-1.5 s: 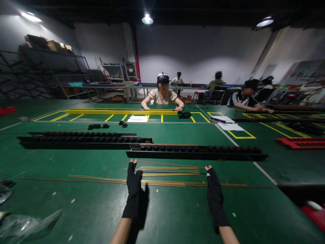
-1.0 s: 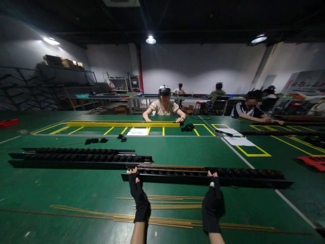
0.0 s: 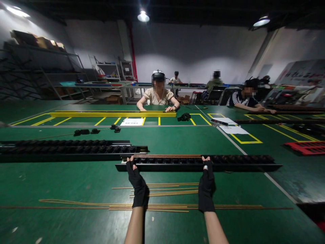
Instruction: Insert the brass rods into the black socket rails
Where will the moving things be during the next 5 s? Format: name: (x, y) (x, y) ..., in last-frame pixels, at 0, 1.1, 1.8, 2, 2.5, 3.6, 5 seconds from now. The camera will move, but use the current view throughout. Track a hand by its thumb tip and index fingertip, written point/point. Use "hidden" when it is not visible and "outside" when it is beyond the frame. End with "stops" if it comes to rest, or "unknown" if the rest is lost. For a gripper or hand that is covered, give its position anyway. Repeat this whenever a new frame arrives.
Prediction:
left hand: (134, 166)/(131, 157) (168, 157)/(169, 151) (167, 158)/(168, 151) (165, 158)/(168, 151) (165, 158)/(168, 151) (165, 158)/(169, 151) (168, 156)/(169, 151)
right hand: (206, 168)/(205, 159) (171, 158)/(168, 152) (177, 157)/(174, 152) (180, 156)/(177, 151) (186, 156)/(184, 151) (194, 156)/(195, 150) (173, 158)/(171, 152)

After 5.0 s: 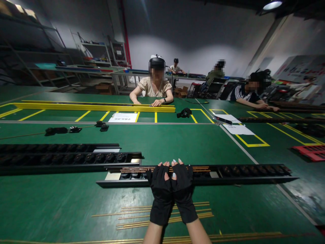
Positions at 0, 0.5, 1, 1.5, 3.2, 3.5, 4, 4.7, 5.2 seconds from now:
left hand: (169, 172)/(169, 164) (162, 172)/(163, 163) (153, 173)/(157, 163) (148, 173)/(152, 163) (140, 172)/(142, 161) (145, 171)/(149, 161) (157, 173)/(161, 162) (168, 173)/(170, 165) (164, 174)/(169, 164)
right hand: (175, 173)/(172, 164) (174, 174)/(170, 165) (174, 174)/(170, 165) (174, 174)/(170, 165) (174, 174)/(169, 164) (174, 174)/(169, 165) (174, 174)/(170, 165) (171, 174)/(170, 165) (183, 171)/(181, 162)

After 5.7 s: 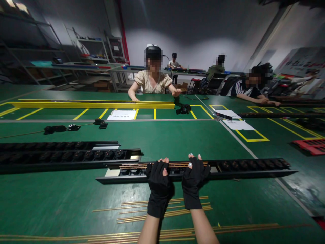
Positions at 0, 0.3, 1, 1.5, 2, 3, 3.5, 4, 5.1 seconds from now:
left hand: (162, 170)/(168, 160) (162, 170)/(168, 159) (162, 170)/(168, 160) (162, 169)/(168, 159) (161, 170)/(168, 160) (163, 170)/(168, 161) (156, 169)/(161, 159) (147, 168)/(154, 159) (130, 170)/(135, 160)
right hand: (190, 165)/(189, 156) (193, 164)/(193, 156) (201, 165)/(201, 156) (194, 165)/(192, 157) (182, 167)/(179, 158) (170, 168)/(168, 161) (172, 169)/(168, 161) stops

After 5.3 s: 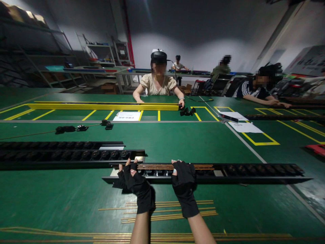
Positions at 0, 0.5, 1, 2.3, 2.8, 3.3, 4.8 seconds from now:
left hand: (132, 171)/(137, 161) (129, 171)/(131, 160) (136, 169)/(140, 159) (156, 169)/(160, 158) (166, 169)/(169, 160) (169, 169)/(170, 161) (165, 169)/(170, 161)
right hand: (177, 170)/(172, 162) (176, 170)/(172, 162) (177, 170)/(173, 162) (176, 170)/(173, 162) (176, 170)/(173, 163) (176, 171)/(173, 162) (195, 167)/(193, 160)

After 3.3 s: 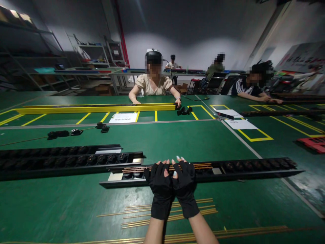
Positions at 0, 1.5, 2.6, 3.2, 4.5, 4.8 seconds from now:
right hand: (175, 172)/(171, 162) (193, 167)/(191, 159) (197, 167)/(194, 160) (193, 168)/(191, 159) (181, 169)/(177, 160) (177, 170)/(173, 161)

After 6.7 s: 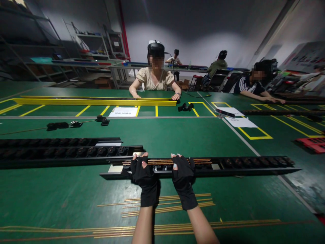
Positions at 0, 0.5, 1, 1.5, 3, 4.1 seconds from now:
left hand: (142, 164)/(145, 154) (131, 165)/(135, 154) (140, 162)/(144, 154) (148, 163)/(152, 154) (167, 165)/(171, 156) (166, 165)/(172, 156)
right hand: (176, 165)/(171, 156) (176, 165)/(171, 156) (176, 165)/(171, 157) (176, 165)/(171, 157) (181, 165)/(178, 156) (187, 162)/(185, 154)

